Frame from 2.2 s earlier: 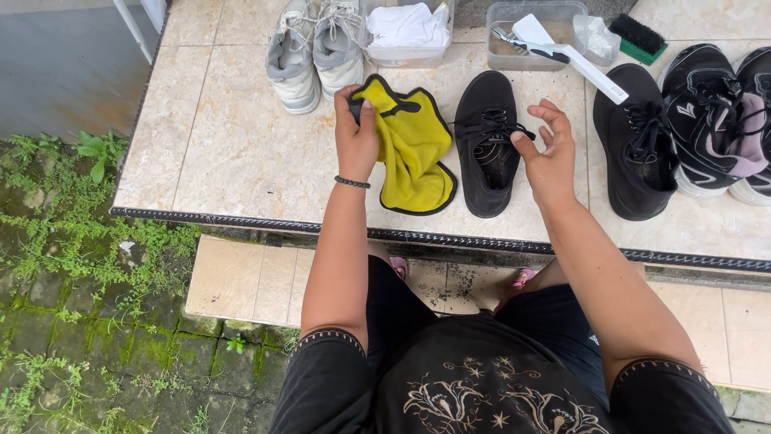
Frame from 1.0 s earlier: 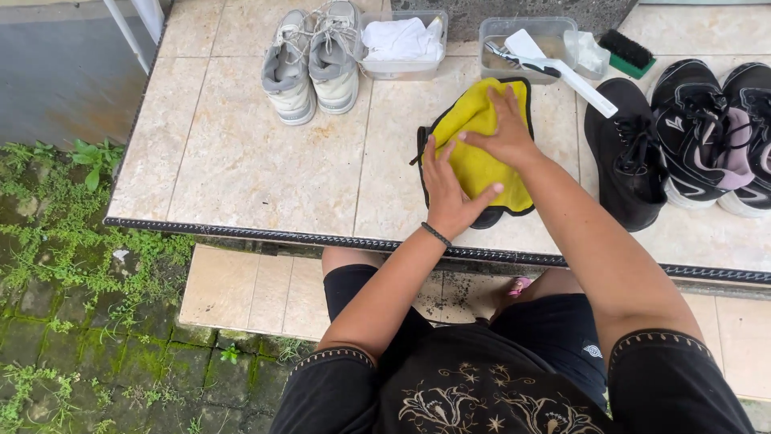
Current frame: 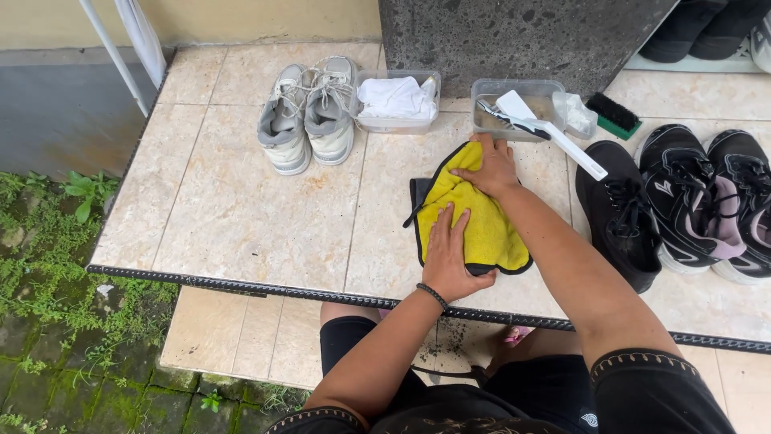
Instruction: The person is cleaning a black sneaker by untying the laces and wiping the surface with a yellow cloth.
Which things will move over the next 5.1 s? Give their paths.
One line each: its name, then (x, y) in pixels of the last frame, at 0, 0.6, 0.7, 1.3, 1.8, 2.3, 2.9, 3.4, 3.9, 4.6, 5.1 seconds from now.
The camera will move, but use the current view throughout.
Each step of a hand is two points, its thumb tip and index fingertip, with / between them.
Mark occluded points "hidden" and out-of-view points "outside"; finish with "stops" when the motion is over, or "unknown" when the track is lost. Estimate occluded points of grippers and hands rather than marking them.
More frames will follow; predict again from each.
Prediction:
left hand: (496, 275)/(468, 208) (494, 270)/(467, 205) (493, 269)/(466, 206) (493, 268)/(466, 208) (493, 265)/(466, 206) (494, 265)/(469, 206) (497, 265)/(469, 208) (497, 265)/(469, 208) (498, 267)/(469, 212) (497, 274)/(454, 210) (468, 189)/(446, 167)
right hand: (450, 169)/(473, 138) (461, 144)/(470, 137) (447, 144)/(458, 138) (443, 133)/(451, 152) (455, 164)/(471, 135) (467, 152)/(477, 131) (469, 153)/(486, 136) (481, 145)/(489, 137) (467, 174)/(474, 147) (462, 182)/(457, 185) (477, 176)/(483, 151)

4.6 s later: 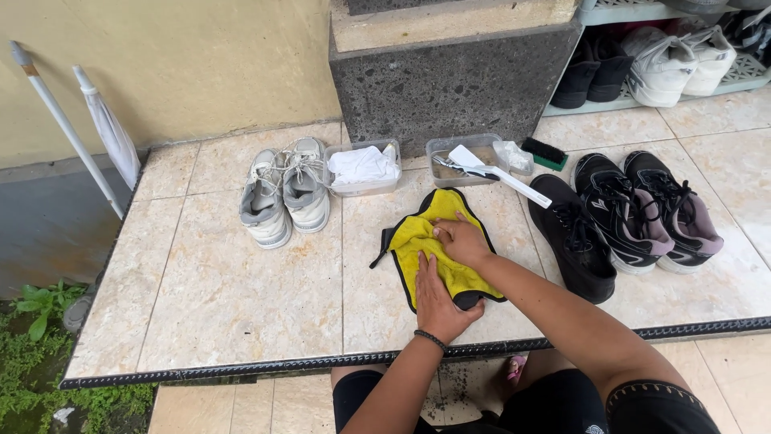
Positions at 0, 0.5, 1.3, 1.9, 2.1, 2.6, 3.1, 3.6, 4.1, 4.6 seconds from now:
yellow cloth with dark trim: (441, 251) (447, 245) (451, 242) (451, 239) (451, 239) (454, 240) (453, 241) (454, 241) (453, 239) (448, 237)
left hand: (485, 305)/(434, 253) (442, 232)/(419, 216) (445, 226)/(419, 215) (441, 213)/(425, 219) (434, 215)/(424, 212) (435, 213)/(426, 204) (438, 208)/(423, 204) (446, 208)/(429, 203) (439, 214)/(429, 203) (424, 214)/(411, 205)
right hand: (435, 228)/(431, 231) (448, 220)/(447, 197) (459, 212)/(467, 198) (454, 209)/(467, 203) (458, 202)/(468, 202) (457, 199)/(467, 200) (452, 198)/(466, 199) (453, 197)/(465, 199) (459, 195)/(465, 194) (452, 202)/(441, 188)

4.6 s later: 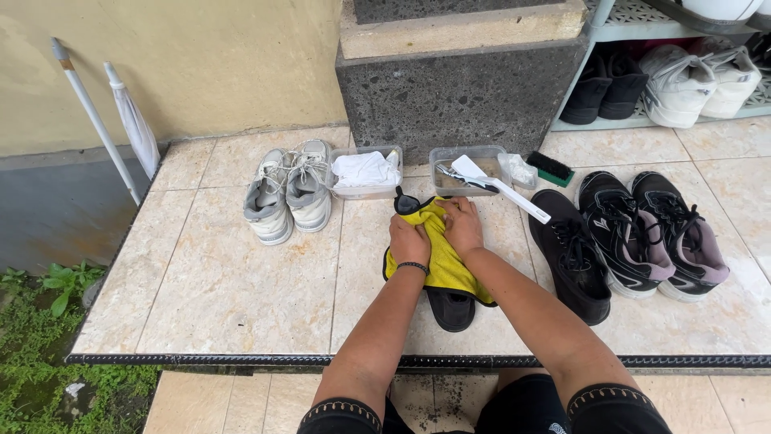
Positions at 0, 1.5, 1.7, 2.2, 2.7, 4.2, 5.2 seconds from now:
yellow cloth with dark trim: (438, 250) (430, 261) (422, 260) (436, 267) (435, 268) (440, 284) (452, 304)
left hand: (416, 226)/(404, 215) (416, 264)/(424, 271) (396, 265)/(385, 254) (402, 249)/(402, 241) (418, 261)/(410, 241) (419, 256)/(420, 237) (415, 258)/(418, 237)
right hand: (445, 215)/(436, 201) (435, 207)/(437, 202) (435, 207)/(438, 200) (435, 208)/(440, 200) (428, 227)/(430, 210) (441, 272)/(445, 254) (467, 282)/(460, 271)

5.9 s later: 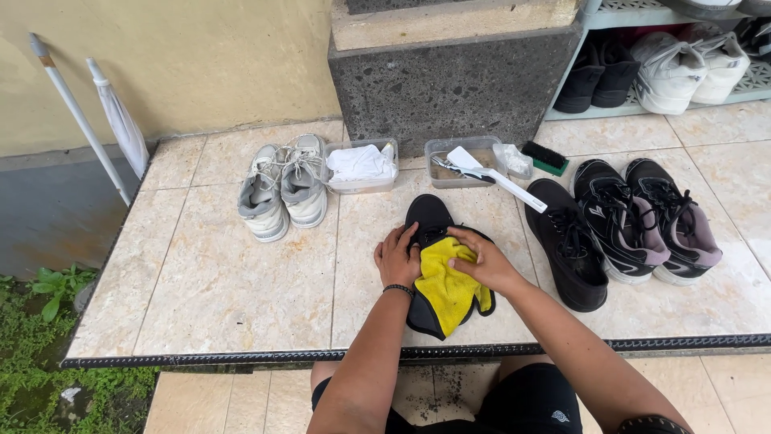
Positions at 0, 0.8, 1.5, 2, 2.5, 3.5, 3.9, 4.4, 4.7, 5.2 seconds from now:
yellow cloth with dark trim: (449, 282) (447, 282) (447, 282) (455, 304) (449, 293) (449, 262) (459, 290) (467, 293) (467, 299) (421, 289)
left hand: (416, 244)/(416, 223) (412, 245)/(414, 223) (413, 245)/(414, 224) (412, 245)/(414, 224) (412, 245)/(414, 224) (437, 263)/(427, 240) (423, 261)/(415, 243) (446, 298)/(432, 273) (449, 309)/(445, 307) (407, 275)/(389, 266)
right hand: (447, 263)/(448, 230) (436, 260)/(451, 220) (437, 252)/(443, 232) (470, 272)/(467, 263) (457, 277)/(451, 273) (433, 254)/(440, 231) (453, 294)/(453, 286) (493, 274)/(495, 252) (490, 264)/(483, 257) (456, 290)/(460, 265)

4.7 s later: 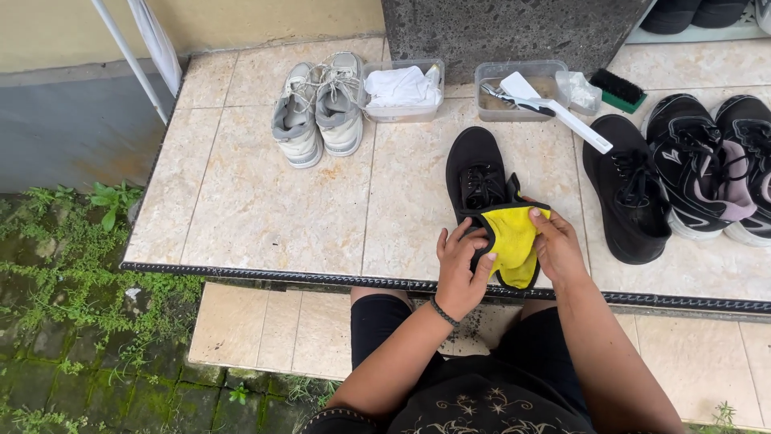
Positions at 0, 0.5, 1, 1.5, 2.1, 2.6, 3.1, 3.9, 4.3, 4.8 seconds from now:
yellow cloth with dark trim: (510, 241) (461, 227) (474, 221) (465, 224) (468, 226) (466, 231) (469, 231) (472, 206) (469, 208) (472, 216)
left hand: (491, 250)/(487, 247) (448, 211)/(428, 201) (477, 199)/(465, 179) (480, 208)/(468, 183) (466, 202)/(454, 194) (461, 206)/(462, 193) (467, 204)/(467, 179) (484, 196)/(452, 155) (471, 199)/(463, 186) (468, 200)/(464, 187)
right hand: (539, 207)/(530, 199) (500, 231)/(506, 205) (515, 192)/(517, 176) (490, 168)/(494, 150) (511, 160)/(522, 174) stops

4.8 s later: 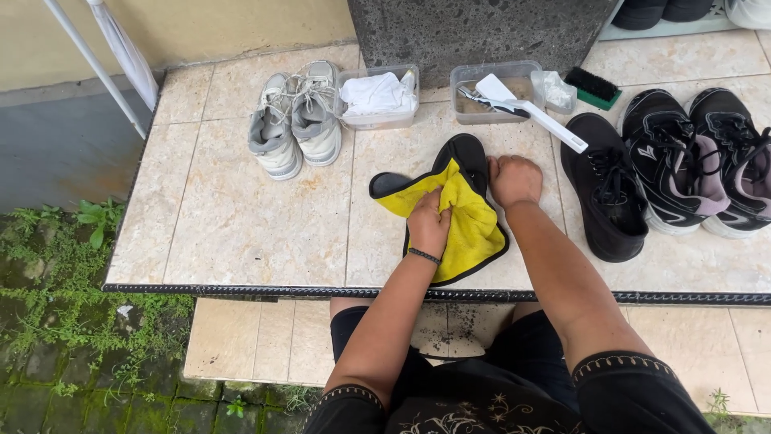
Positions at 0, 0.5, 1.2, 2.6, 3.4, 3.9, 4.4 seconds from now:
yellow cloth with dark trim: (453, 219) (453, 221) (455, 222) (444, 196) (448, 225) (491, 262) (490, 295)
left hand: (449, 203)/(444, 190) (448, 209)/(442, 207) (432, 204)/(420, 206) (465, 235)/(462, 217) (420, 211)/(407, 205) (461, 297)/(452, 291) (431, 301)/(430, 266)
right hand: (489, 160)/(501, 172) (493, 159)/(494, 170) (486, 195)/(492, 200) (503, 182)/(504, 179) (476, 243)/(489, 222) (498, 278)/(495, 205) (558, 262)/(555, 259)

